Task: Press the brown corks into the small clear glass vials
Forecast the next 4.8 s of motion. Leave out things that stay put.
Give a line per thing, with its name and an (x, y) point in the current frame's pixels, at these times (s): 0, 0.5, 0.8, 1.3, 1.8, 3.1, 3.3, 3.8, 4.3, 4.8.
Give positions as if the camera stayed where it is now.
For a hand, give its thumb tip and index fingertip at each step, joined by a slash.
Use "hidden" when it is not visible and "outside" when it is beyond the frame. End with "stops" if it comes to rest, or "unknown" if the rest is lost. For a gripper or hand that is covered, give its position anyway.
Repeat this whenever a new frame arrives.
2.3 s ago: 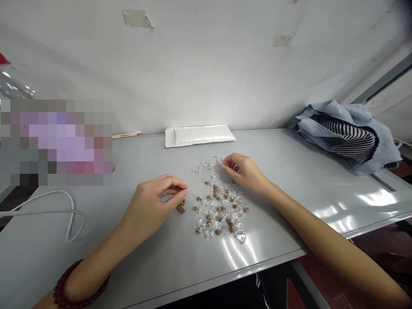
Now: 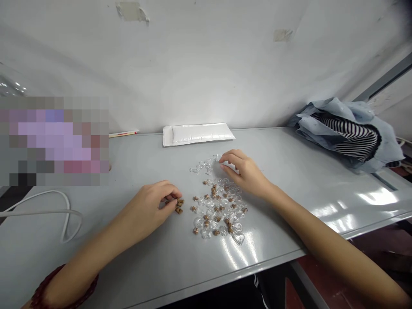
small clear glass vial: hidden (209, 172) (213, 171) (200, 196) (207, 197) hidden hidden hidden hidden hidden
small brown cork: hidden (182, 201) (182, 191) (197, 199) hidden hidden hidden hidden hidden hidden
left hand: (176, 199)/(182, 205) (180, 202)/(182, 207) (180, 191)/(181, 197) (197, 200)/(194, 202) (202, 200)/(189, 206) (216, 212)/(218, 195) (217, 213)/(216, 193) (209, 200)/(212, 190) (212, 204)/(214, 192) (217, 210)/(213, 188)
right hand: (225, 166)/(218, 166) (214, 174)/(207, 175) (216, 173)/(212, 174) (205, 197)/(197, 197) (212, 193)/(207, 198) (232, 185)/(222, 186) (232, 183)/(224, 185) (224, 178)/(218, 178) stops

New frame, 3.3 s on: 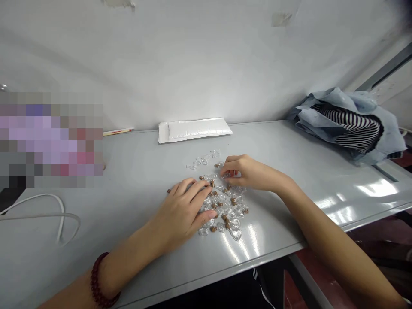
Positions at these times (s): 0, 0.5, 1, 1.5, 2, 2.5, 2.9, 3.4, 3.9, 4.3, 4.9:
small clear glass vial: hidden hidden hidden (214, 175) (209, 177) (205, 177) (203, 181) (205, 178) (202, 190) (204, 207) (210, 174)
small brown cork: hidden hidden hidden hidden hidden hidden hidden hidden (199, 192) (201, 209) (212, 174)
left hand: (214, 210)/(213, 190) (206, 197)/(209, 187) (209, 202)/(211, 189) (214, 207)/(210, 185) (203, 199)/(206, 173) (202, 207)/(207, 169) (198, 205)/(205, 171) (198, 207)/(209, 175) (196, 194)/(199, 194) (201, 209)/(202, 215) (180, 184)/(182, 187)
right hand: (230, 180)/(222, 181) (221, 175)/(216, 175) (220, 175)/(215, 175) (218, 175)/(213, 177) (210, 179)/(205, 178) (204, 179)/(198, 180) (203, 186)/(197, 186) (206, 180)/(200, 181) (203, 196)/(197, 197) (204, 213)/(200, 216) (217, 175)/(206, 173)

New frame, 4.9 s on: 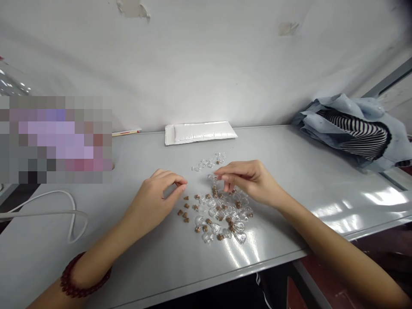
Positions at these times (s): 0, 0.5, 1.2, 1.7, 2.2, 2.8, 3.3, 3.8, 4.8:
small brown cork: (218, 177) (228, 178) hidden hidden hidden hidden hidden hidden hidden
small clear glass vial: hidden hidden (211, 167) (205, 181) (206, 197) (221, 178) hidden hidden hidden
small brown cork: (186, 197) (187, 198) (192, 196) (200, 193) (207, 202) hidden hidden hidden hidden
small clear glass vial: hidden hidden hidden hidden hidden hidden (222, 156) (222, 156) (207, 191)
small brown cork: hidden hidden hidden hidden hidden (176, 191) (176, 191) (176, 191) (204, 197)
left hand: (187, 185)/(188, 188) (188, 197)/(191, 201) (190, 196)/(192, 200) (197, 195)/(202, 195) (206, 204)/(205, 205) (174, 178)/(175, 179) (177, 192)/(180, 191) (177, 192)/(179, 198) (201, 198)/(200, 200)
right hand: (223, 178)/(213, 176) (230, 183)/(220, 180) (215, 168)/(208, 168) (208, 181)/(202, 184) (204, 196)/(201, 201) (222, 176)/(229, 183) (230, 158)/(224, 156) (230, 158)/(217, 156) (207, 193)/(206, 190)

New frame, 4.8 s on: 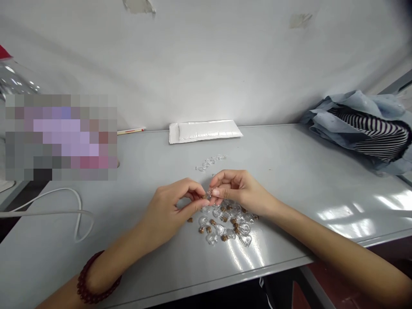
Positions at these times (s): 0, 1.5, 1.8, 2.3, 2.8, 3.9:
small clear glass vial: hidden hidden (223, 159) (224, 159) (226, 159) (205, 195)
small brown cork: hidden hidden hidden hidden (196, 207) (201, 195)
left hand: (205, 199)/(204, 200) (188, 177)/(185, 199) (187, 182)/(180, 198) (188, 185)/(180, 201) (195, 210)/(198, 208) (200, 195)/(200, 199)
right hand: (211, 193)/(210, 190) (236, 159)/(232, 163) (232, 167)/(227, 170) (228, 161)/(218, 156) (233, 162)/(223, 161) (210, 198)/(202, 199)

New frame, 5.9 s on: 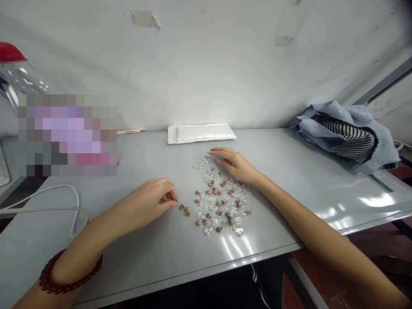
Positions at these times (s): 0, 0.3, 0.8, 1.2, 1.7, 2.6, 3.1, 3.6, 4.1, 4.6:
small clear glass vial: hidden (215, 162) (227, 156) (211, 178) (206, 188) (206, 197) (213, 187) hidden hidden hidden
small brown cork: (176, 201) (178, 199) (182, 195) (198, 190) (204, 193) (204, 198) (213, 189) hidden hidden hidden
small clear glass vial: hidden hidden hidden hidden hidden hidden hidden (209, 167) (211, 170) (198, 189)
small brown cork: hidden hidden hidden hidden hidden hidden (184, 206) (186, 199) (190, 183) (193, 184)
left hand: (173, 200)/(173, 205) (174, 199)/(176, 206) (181, 194)/(181, 201) (199, 190)/(198, 192) (205, 196)/(202, 199) (202, 199)/(193, 204) (184, 205)/(190, 207) (183, 200)/(185, 207) (191, 185)/(190, 190) (193, 182)/(194, 189)
right hand: (220, 160)/(208, 154) (219, 167)/(213, 166) (230, 156)/(224, 157) (213, 178)/(209, 178) (209, 187)/(204, 190) (209, 197)/(203, 203) (215, 189)/(215, 190) (211, 167)/(208, 168) (212, 172)/(210, 172) (199, 196)/(196, 192)

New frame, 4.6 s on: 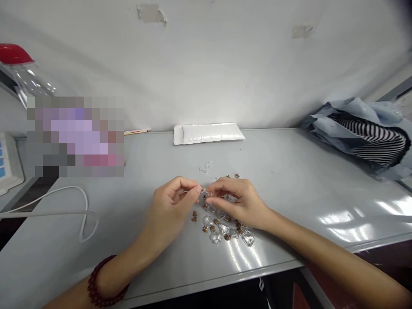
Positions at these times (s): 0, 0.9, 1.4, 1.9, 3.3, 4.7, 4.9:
small clear glass vial: (206, 195) (212, 189) (219, 195) hidden hidden hidden hidden
small brown cork: (202, 189) (215, 189) hidden hidden hidden hidden hidden
small clear glass vial: hidden hidden hidden (208, 164) (217, 173) (215, 191) (221, 175)
small brown cork: hidden hidden (195, 214) (198, 212) (201, 208) (212, 198) (221, 178)
left hand: (201, 187)/(202, 194) (204, 199)/(215, 187) (188, 219)/(198, 209) (195, 212)/(192, 217) (203, 209)/(202, 212) (213, 198)/(207, 198) (191, 172)/(183, 153)
right hand: (208, 202)/(205, 198) (213, 195)/(211, 193) (219, 197)/(221, 197) (221, 167)/(207, 162) (220, 175)/(215, 174) (215, 194)/(214, 192) (219, 174)/(220, 174)

